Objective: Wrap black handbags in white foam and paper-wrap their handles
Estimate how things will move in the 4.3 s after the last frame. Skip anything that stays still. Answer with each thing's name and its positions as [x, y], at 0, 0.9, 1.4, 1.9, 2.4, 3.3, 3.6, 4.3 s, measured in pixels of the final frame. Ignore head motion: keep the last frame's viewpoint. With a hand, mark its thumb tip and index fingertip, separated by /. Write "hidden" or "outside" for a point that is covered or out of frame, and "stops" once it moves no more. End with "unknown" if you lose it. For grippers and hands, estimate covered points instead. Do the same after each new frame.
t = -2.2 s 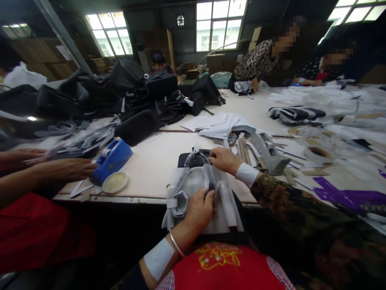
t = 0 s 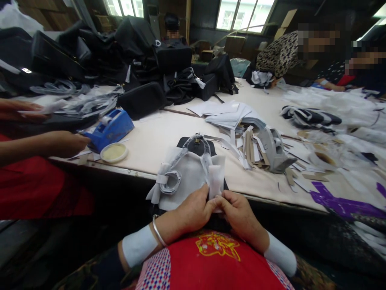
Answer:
white paper strip: hidden hidden hidden hidden hidden [242, 144] [250, 177] [256, 168]
left hand: [219, 199]/[217, 198] [216, 195]/[214, 193] [219, 193]/[219, 191] [218, 192]/[220, 187] [221, 187]/[218, 188] stops
right hand: [214, 198]/[218, 209] [207, 179]/[211, 175] [208, 181]/[213, 180] [210, 175]/[214, 180] [243, 153]/[241, 152] [236, 152]/[238, 154] [248, 154]/[239, 159] [249, 164]/[249, 161]

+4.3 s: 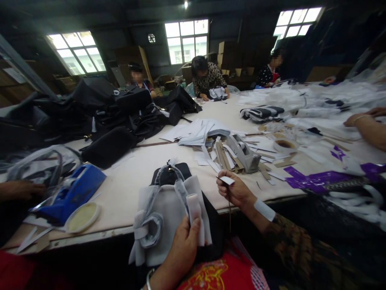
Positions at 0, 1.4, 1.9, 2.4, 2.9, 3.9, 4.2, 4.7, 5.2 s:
black handbag with white foam cover: [173, 219] [174, 223] [169, 222] [165, 222] [166, 223] [169, 222] [167, 223] [167, 225] [165, 228]
white paper strip: [227, 181] [203, 211] [194, 206] [194, 214] [194, 216] [184, 222] [181, 222] stops
left hand: [199, 217]/[200, 214] [195, 220]/[199, 220] [195, 224]/[198, 219] [195, 227]/[199, 221] [198, 223]/[201, 222] [199, 226]/[204, 236] [196, 225]/[201, 236] [194, 224]/[199, 236] [195, 228]/[200, 238]
right hand: [219, 180]/[220, 176] [207, 209]/[204, 215] [197, 215]/[192, 222] [187, 229]/[189, 219] [188, 229]/[192, 224] [198, 222]/[199, 225] [206, 228]/[199, 218] [220, 261]/[191, 241] [193, 240]/[195, 244]

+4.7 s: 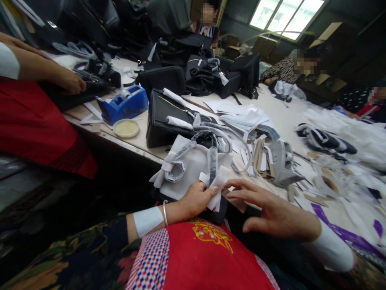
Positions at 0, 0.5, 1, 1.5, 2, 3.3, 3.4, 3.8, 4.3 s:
white paper strip: [204, 178] [207, 179] [207, 181] [209, 178] [209, 183] [216, 187] [216, 188] [216, 188] [219, 186]
left hand: [219, 187]/[215, 197] [217, 190]/[214, 199] [218, 191]/[217, 198] [219, 190]/[216, 201] [217, 190]/[214, 201] [222, 193]/[219, 197] [222, 192]/[220, 196] [222, 192]/[221, 195] [225, 188]/[220, 191]
right hand: [242, 224]/[224, 197] [218, 197]/[215, 200] [210, 185]/[208, 189] [208, 182]/[207, 181] unknown

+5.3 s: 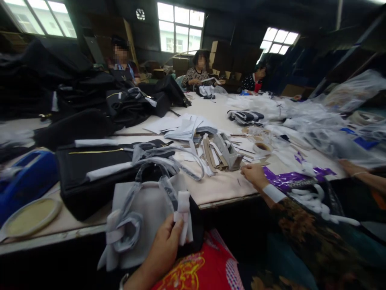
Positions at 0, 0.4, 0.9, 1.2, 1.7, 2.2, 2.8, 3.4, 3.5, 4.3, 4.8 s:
black handbag with white foam cover: [151, 222] [152, 213] [152, 215] [151, 214] [152, 217] [150, 217] [151, 215] [154, 216] [155, 215] [152, 221] [153, 221]
white paper strip: [180, 217] [181, 217] [181, 217] [179, 217] [181, 219] [178, 221] [176, 221] [165, 210] [164, 210] [178, 223] [178, 220]
left hand: [184, 218]/[187, 218] [184, 221]/[188, 222] [183, 222]/[186, 225] [182, 222]/[186, 223] [183, 223]/[188, 223] [181, 222]/[188, 221] [179, 223]/[176, 227] [172, 210]/[173, 219] [172, 209]/[173, 218] [167, 218]/[172, 212] [181, 234]/[179, 216]
right hand: [238, 166]/[241, 172] [185, 226]/[185, 233] [180, 217]/[191, 224] [182, 219]/[188, 227] [189, 220]/[187, 217] [184, 218]/[184, 223] [183, 218]/[174, 218] [173, 239]/[174, 231] [174, 239]/[176, 231] [175, 230]/[169, 217] [174, 207]/[176, 210]

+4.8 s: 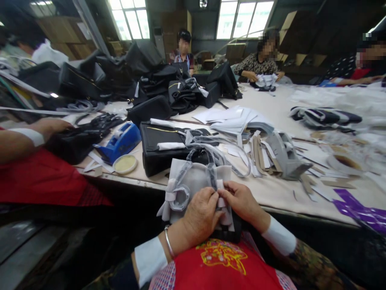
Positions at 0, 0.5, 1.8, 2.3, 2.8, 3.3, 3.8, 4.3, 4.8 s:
black handbag with white foam cover: [199, 193] [201, 200] [297, 204] [228, 192] [184, 209] [222, 195] [225, 209] [220, 196] [220, 201]
white paper strip: [221, 201] [219, 204] [360, 230] hidden hidden hidden hidden hidden hidden
black handbag with gold zipper and wrapped straps: [165, 147] [165, 147] [160, 133] stops
left hand: [222, 214]/[223, 198] [173, 177]/[172, 175] [188, 134]/[192, 133] [202, 144]/[208, 150] [153, 171]/[172, 175] [198, 165]/[196, 162] [227, 174]/[223, 166] [198, 156]/[195, 162] [192, 156]/[190, 162]
right hand: [219, 189]/[219, 193] [225, 191]/[224, 180] [381, 195]/[339, 171] [228, 165]/[217, 152] unknown

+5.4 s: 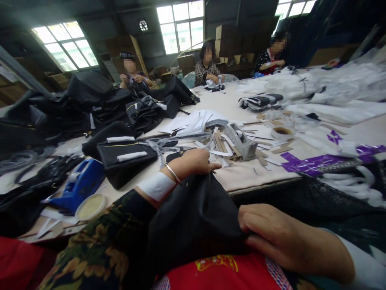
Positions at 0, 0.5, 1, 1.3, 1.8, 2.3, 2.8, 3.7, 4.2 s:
black handbag with white foam cover: [190, 213] [196, 212] [194, 208] [195, 209] [194, 208] [191, 212] [193, 211] [191, 209] [189, 195]
left hand: [219, 166]/[206, 161] [196, 174]/[195, 174] [213, 165]/[206, 168] [211, 163]/[204, 166] [183, 160]/[181, 159] [177, 181]/[176, 171] [164, 177]/[167, 173] [193, 208]/[191, 182] [196, 209]/[193, 181]
right hand: [251, 238]/[250, 242] [256, 244]/[258, 244] [225, 223]/[229, 216] [235, 226]/[241, 228] [235, 216]/[241, 219] [210, 199]/[209, 194] [211, 186]/[210, 169] [201, 199]/[194, 180] [200, 187]/[195, 176]

